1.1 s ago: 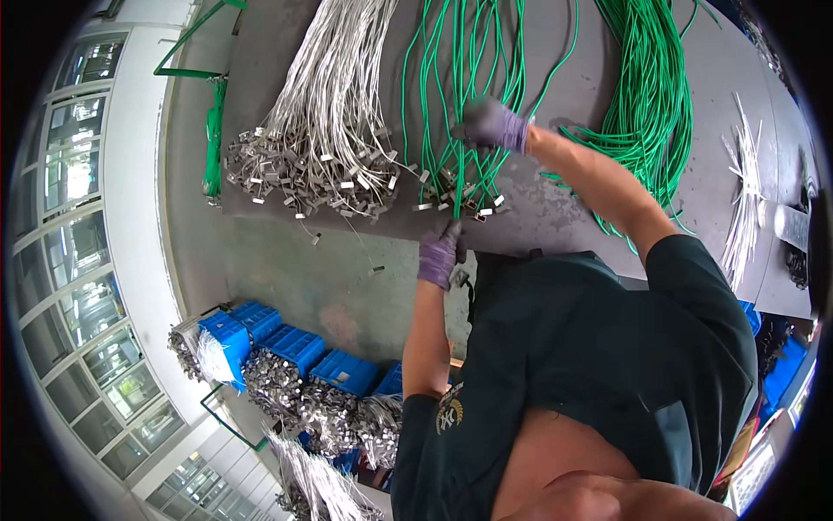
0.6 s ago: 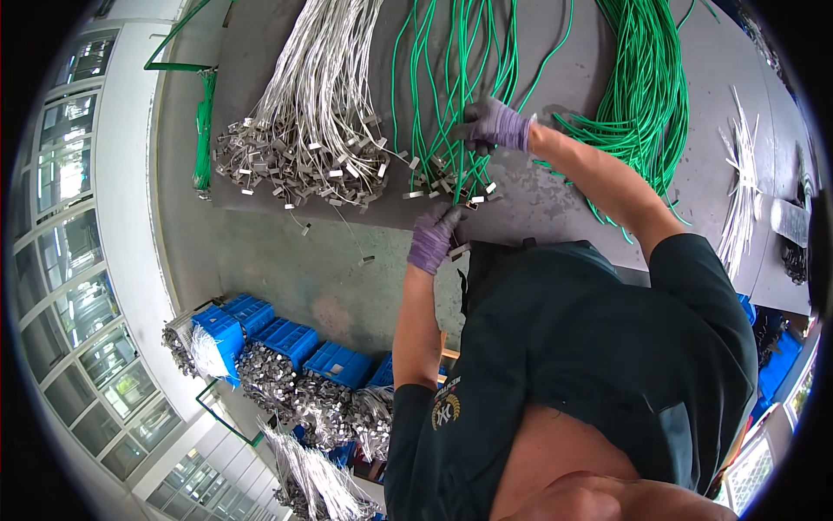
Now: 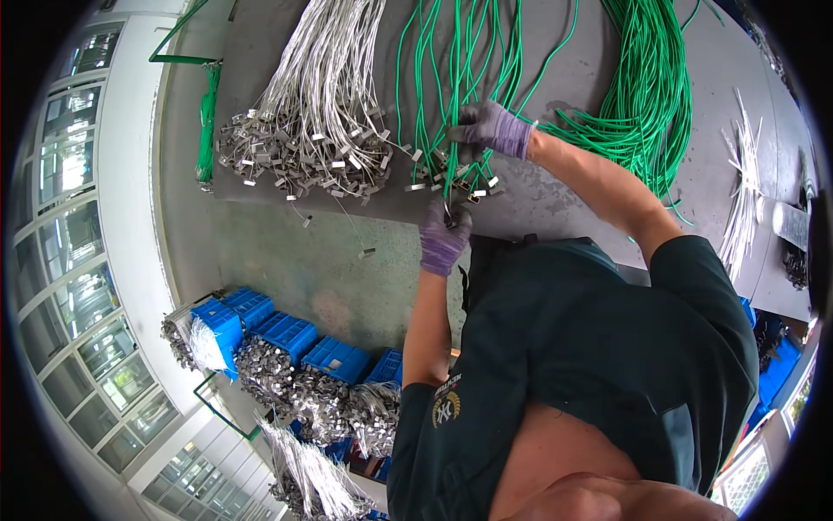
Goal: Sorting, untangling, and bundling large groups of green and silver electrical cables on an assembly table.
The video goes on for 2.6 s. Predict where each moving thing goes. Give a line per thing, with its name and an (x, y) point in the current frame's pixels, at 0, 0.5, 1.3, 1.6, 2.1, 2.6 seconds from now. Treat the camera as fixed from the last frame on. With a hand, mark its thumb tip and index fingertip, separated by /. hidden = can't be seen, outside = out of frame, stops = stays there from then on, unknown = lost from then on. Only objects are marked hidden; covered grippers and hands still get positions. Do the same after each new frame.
green cables with metal connectors: (458, 86) (460, 86) (463, 79) (473, 74) (487, 45) (487, 45)
left hand: (466, 216)/(458, 200) (452, 210)/(422, 165) (450, 186)/(444, 175) (437, 176)/(437, 168) (436, 204)/(412, 188) (442, 213)/(433, 200)
right hand: (452, 132)/(459, 138) (451, 151)/(457, 155) (458, 134)/(461, 138) (465, 175)/(469, 178) (639, 138)/(641, 133) (649, 170)/(654, 168)

